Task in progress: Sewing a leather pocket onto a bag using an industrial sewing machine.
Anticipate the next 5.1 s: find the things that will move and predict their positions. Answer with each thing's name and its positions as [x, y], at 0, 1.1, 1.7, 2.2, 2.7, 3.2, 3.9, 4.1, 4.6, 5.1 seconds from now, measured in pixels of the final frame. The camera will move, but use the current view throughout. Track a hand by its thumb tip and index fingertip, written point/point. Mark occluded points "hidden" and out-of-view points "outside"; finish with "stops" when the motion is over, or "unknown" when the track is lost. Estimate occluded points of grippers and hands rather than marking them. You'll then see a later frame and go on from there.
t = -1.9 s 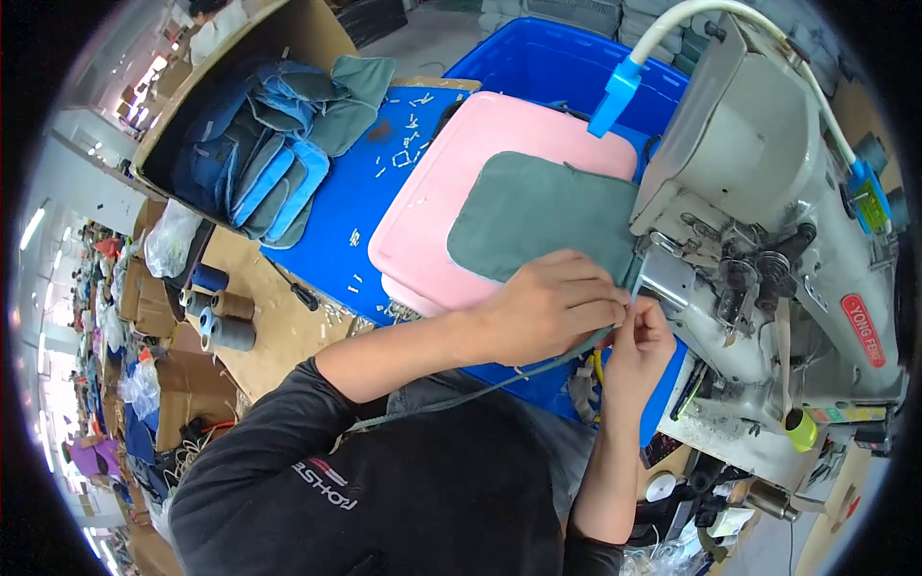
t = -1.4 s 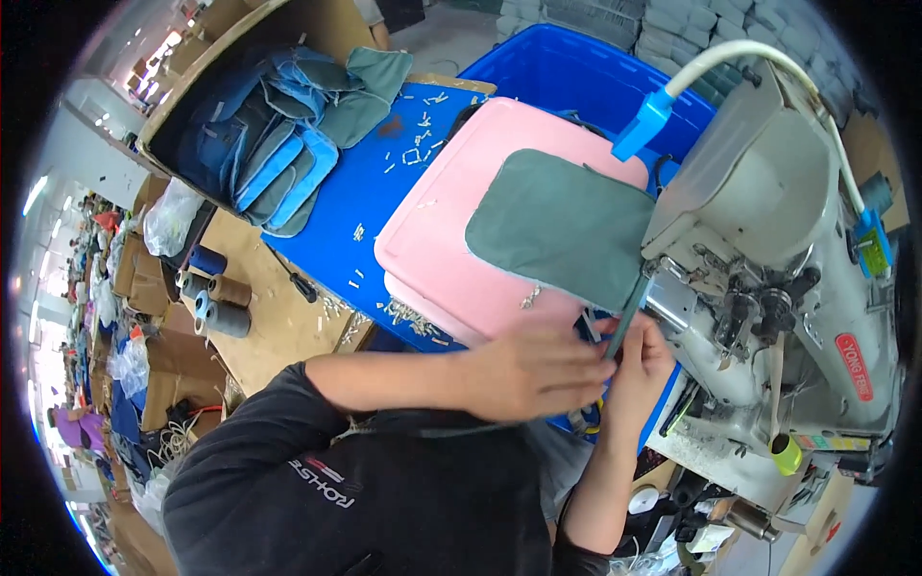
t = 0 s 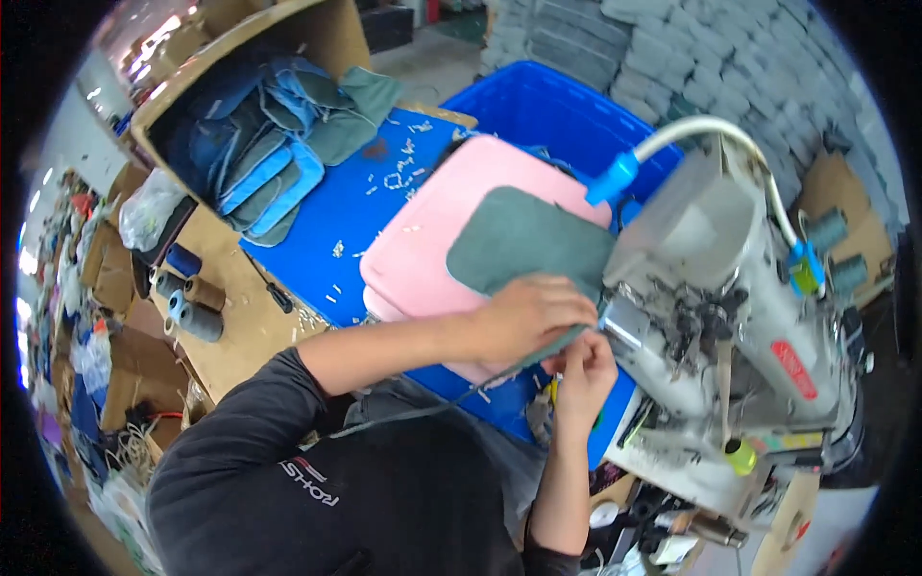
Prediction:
grey-green leather panel: [530, 252] [531, 257] [514, 264] [525, 267] [534, 281] [536, 285] [537, 293] [537, 282] [549, 257] [555, 247]
long grey-green piping strip: [504, 376] [483, 380] [477, 388] [478, 390] [484, 394] [485, 403] [484, 416] [483, 409] [485, 394] [481, 389]
left hand: [565, 335]/[590, 322] [563, 331]/[587, 326] [559, 336]/[584, 327] [559, 336]/[590, 330] [554, 350]/[582, 336] [556, 363]/[584, 349] [547, 381]/[572, 368] [551, 376]/[577, 361] [565, 351]/[588, 336] [565, 343]/[591, 330]
right hand: [575, 335]/[571, 340] [565, 323]/[559, 332] [582, 326]/[576, 327] [585, 330]/[576, 338] [581, 345]/[584, 339] [588, 339]/[593, 325] [568, 369]/[573, 354] [574, 357]/[580, 343] [588, 336]/[587, 324] [589, 330]/[583, 325]

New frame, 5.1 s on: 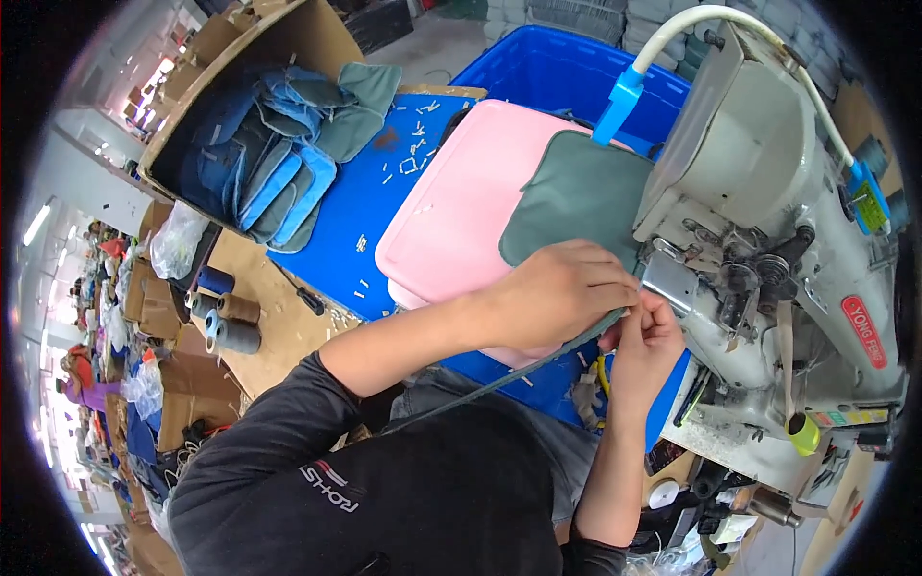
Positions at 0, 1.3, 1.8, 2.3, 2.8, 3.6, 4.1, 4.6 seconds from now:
grey-green leather panel: [579, 206] [576, 201] [545, 216] [534, 237] [545, 243] [548, 258] [553, 246] [556, 232]
long grey-green piping strip: [516, 374] [516, 358] [515, 363] [517, 379] [520, 377] [509, 404] [521, 399] [521, 382]
left hand: [604, 314]/[631, 296] [600, 293]/[629, 286] [596, 294]/[624, 284] [595, 316]/[627, 305] [593, 320]/[619, 298] [577, 365]/[607, 345] [603, 353]/[626, 337] [603, 326]/[633, 314]
right hand: [631, 296]/[624, 291] [613, 289]/[600, 299] [624, 292]/[615, 297] [632, 295]/[621, 298] [627, 329]/[631, 320] [606, 345]/[622, 320] [618, 322]/[636, 295] [629, 304]/[649, 274]

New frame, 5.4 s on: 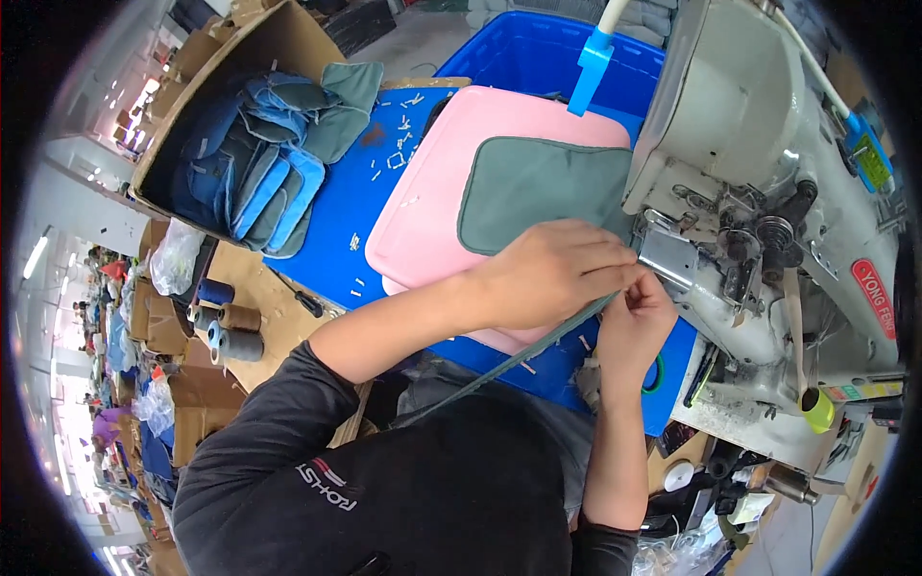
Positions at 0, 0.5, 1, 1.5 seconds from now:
grey-green leather panel: [545, 199] [542, 193] [526, 216] [527, 216]
right hand: [612, 275]/[609, 276] [594, 274]/[591, 281] [611, 271]/[602, 278] [612, 274]/[605, 281]

